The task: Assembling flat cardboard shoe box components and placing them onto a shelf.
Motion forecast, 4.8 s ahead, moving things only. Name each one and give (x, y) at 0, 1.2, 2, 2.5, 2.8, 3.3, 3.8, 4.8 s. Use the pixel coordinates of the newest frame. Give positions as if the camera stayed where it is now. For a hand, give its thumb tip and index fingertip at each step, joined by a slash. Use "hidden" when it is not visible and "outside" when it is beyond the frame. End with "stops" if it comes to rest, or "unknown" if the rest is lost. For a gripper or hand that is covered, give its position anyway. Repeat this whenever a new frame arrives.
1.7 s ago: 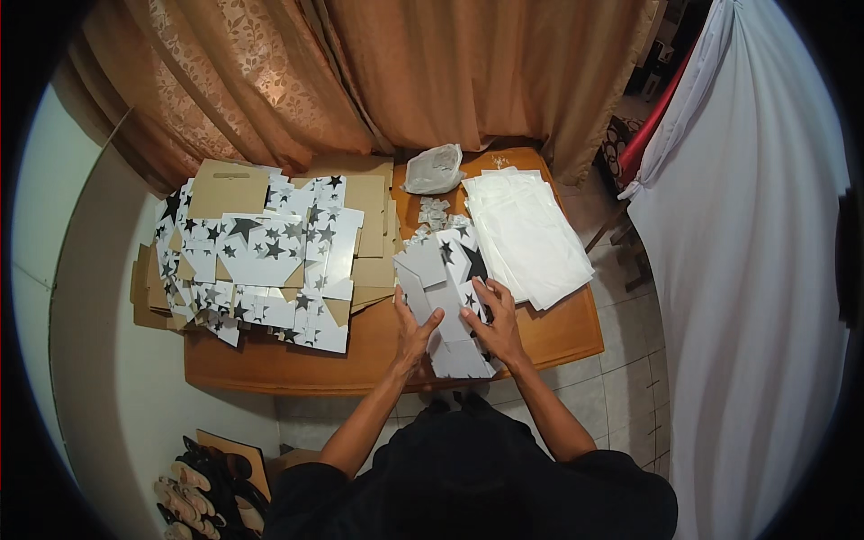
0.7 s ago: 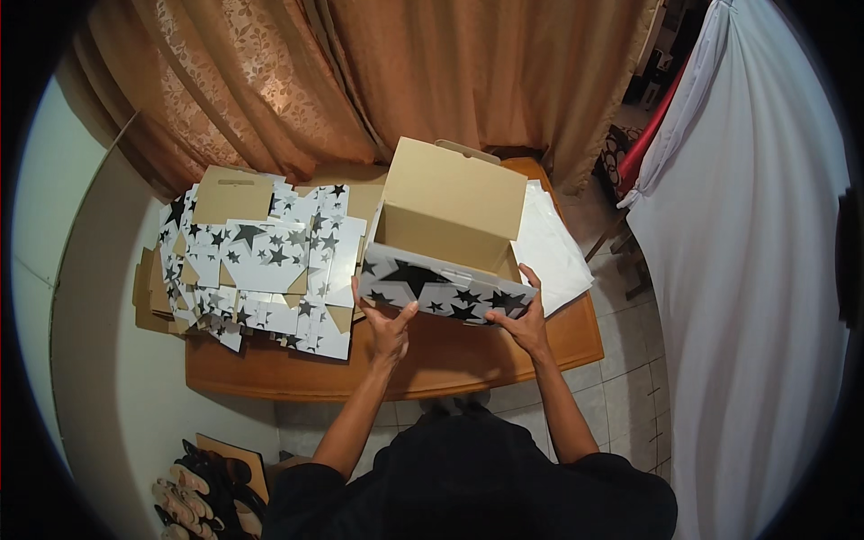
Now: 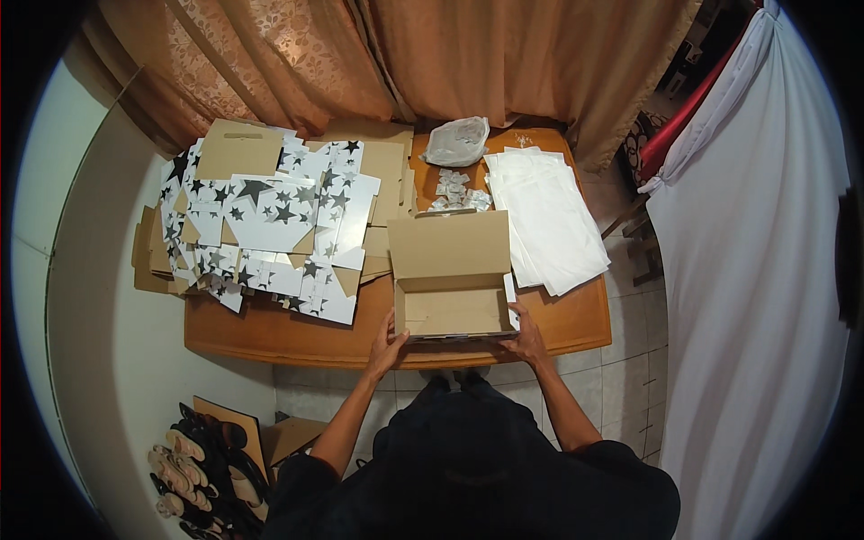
star-patterned cardboard shoe box: (454, 296) (456, 301) (452, 297) (435, 306) (435, 302) stops
left hand: (408, 331)/(393, 308) (410, 338)/(404, 314) (404, 301)/(401, 282) (386, 318)/(382, 298) (387, 307)/(380, 295) (518, 275)/(509, 268) (519, 253)/(509, 254) (518, 231)/(500, 214)
right hand: (497, 344)/(511, 303) (503, 328)/(515, 301) (500, 278)/(514, 258) (493, 291)/(494, 272) (500, 288)/(509, 270) (562, 272)/(569, 259) (570, 240)/(573, 229) (576, 215)/(578, 215)

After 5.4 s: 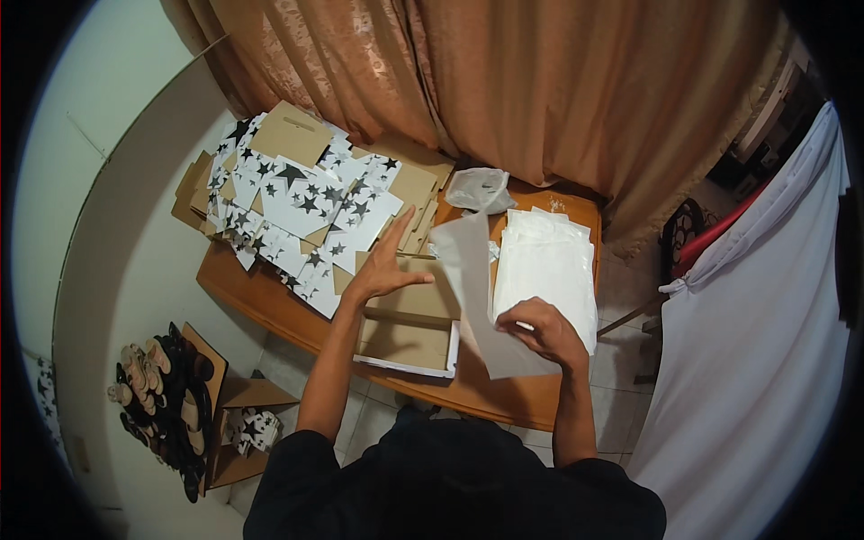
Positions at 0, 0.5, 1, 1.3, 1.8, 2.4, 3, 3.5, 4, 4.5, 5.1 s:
white tissue paper sheet: (483, 304) (367, 322) (403, 330) (409, 334) (410, 336) (411, 344) (411, 346) (411, 349) (412, 350) (413, 349) (369, 341)
left hand: (430, 274)/(409, 208) (344, 293)/(349, 284) (357, 319)/(358, 313) (362, 325)/(356, 316) (395, 359)/(402, 334) (398, 364)/(403, 326) (389, 348)/(403, 329) (386, 352)/(405, 328) (385, 351)/(402, 331) (397, 355)/(398, 336) (388, 329)/(387, 332)
right hand: (506, 327)/(504, 320) (451, 320)/(479, 295) (473, 337)/(477, 339) (476, 342)/(486, 339) (432, 352)/(425, 332) (431, 355)/(423, 327) (433, 350)/(427, 337) (438, 349)/(430, 332) (434, 356)/(432, 338) (431, 361)/(438, 355) (432, 348)/(438, 333)

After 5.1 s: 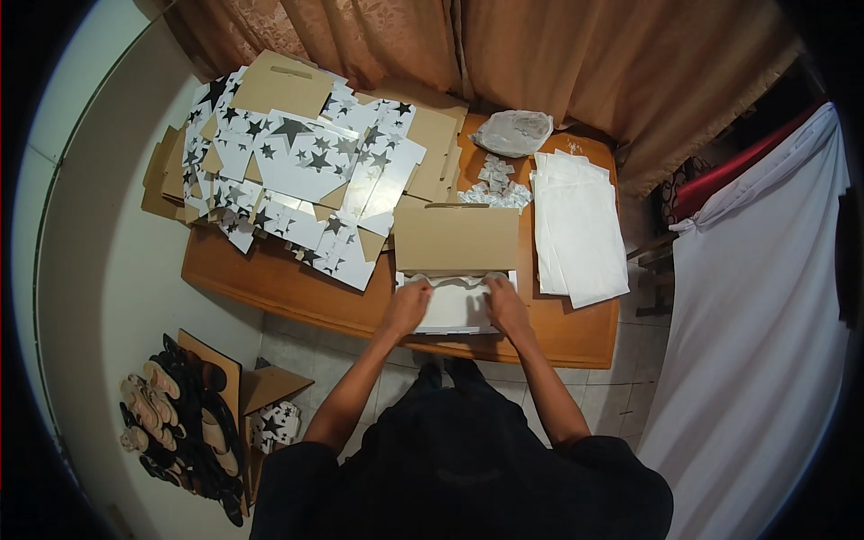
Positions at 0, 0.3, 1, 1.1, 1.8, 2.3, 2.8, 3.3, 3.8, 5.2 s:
star-patterned cardboard shoe box: (456, 282) (451, 285) (425, 289) stops
small silica gel packet: hidden hidden hidden hidden hidden (488, 235) (495, 233) (500, 265) (446, 305) hidden
left hand: (430, 291)/(427, 294) (393, 304)/(392, 305) (376, 313)/(371, 311) (371, 309)/(364, 306) (511, 249)/(505, 251) (475, 240)/(473, 236) (492, 238)/(488, 233) (496, 267)/(493, 264) (444, 307)/(440, 305) (396, 223)/(400, 210)
right hand: (480, 302)/(481, 286) (508, 294)/(511, 282) (485, 292)/(492, 277) (487, 292)/(495, 280) (523, 256)/(525, 251) (498, 238)/(502, 232) (502, 234)/(507, 229) (507, 265)/(507, 263) (454, 304)/(454, 302) (446, 222)/(436, 209)

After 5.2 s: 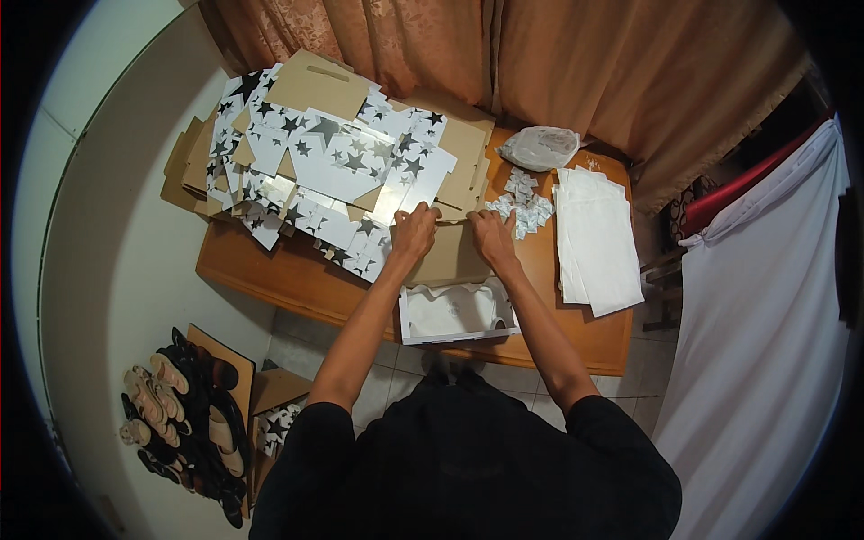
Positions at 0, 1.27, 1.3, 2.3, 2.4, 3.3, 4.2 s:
left hand: (433, 227)/(438, 214) (450, 320)/(451, 308) (451, 319)/(452, 308) (451, 321)/(454, 308) (451, 321)/(455, 308) (454, 328)/(457, 316) (456, 326)/(456, 319)
right hand: (481, 229)/(472, 217) (473, 335)/(477, 324) (471, 340)/(474, 329) (471, 339)/(472, 318) (471, 337)/(474, 318) (477, 330)/(473, 313) (477, 332)/(469, 318)

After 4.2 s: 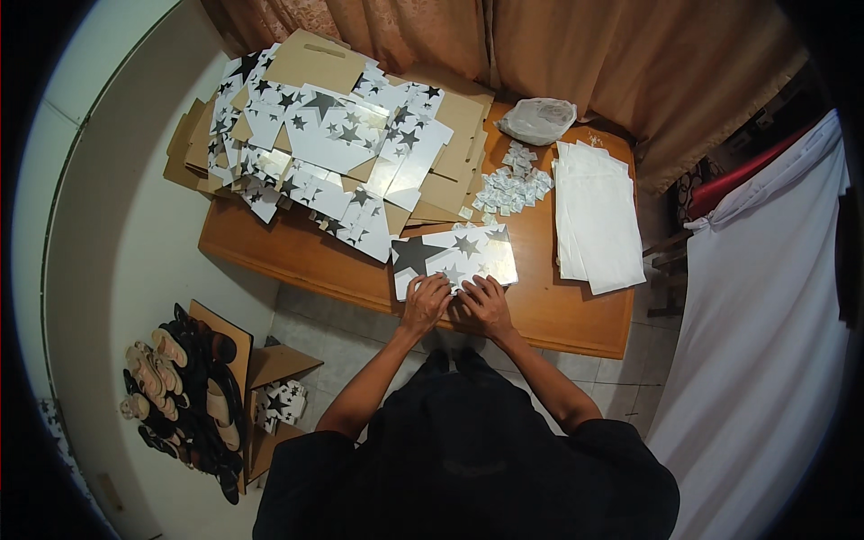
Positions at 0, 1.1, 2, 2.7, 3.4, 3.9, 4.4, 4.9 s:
star-patterned cardboard shoe box: (454, 262) (454, 262) (449, 264) (447, 283) (319, 481) outside hidden hidden
left hand: (449, 299)/(448, 291) (454, 301)/(451, 290) (501, 330)/(493, 316) (488, 326)/(438, 322) (373, 500)/(325, 511) outside unknown
right hand: (470, 305)/(461, 291) (470, 299)/(469, 282) (498, 236)/(503, 218) (496, 283)/(480, 255) (379, 459)/(339, 442) outside unknown

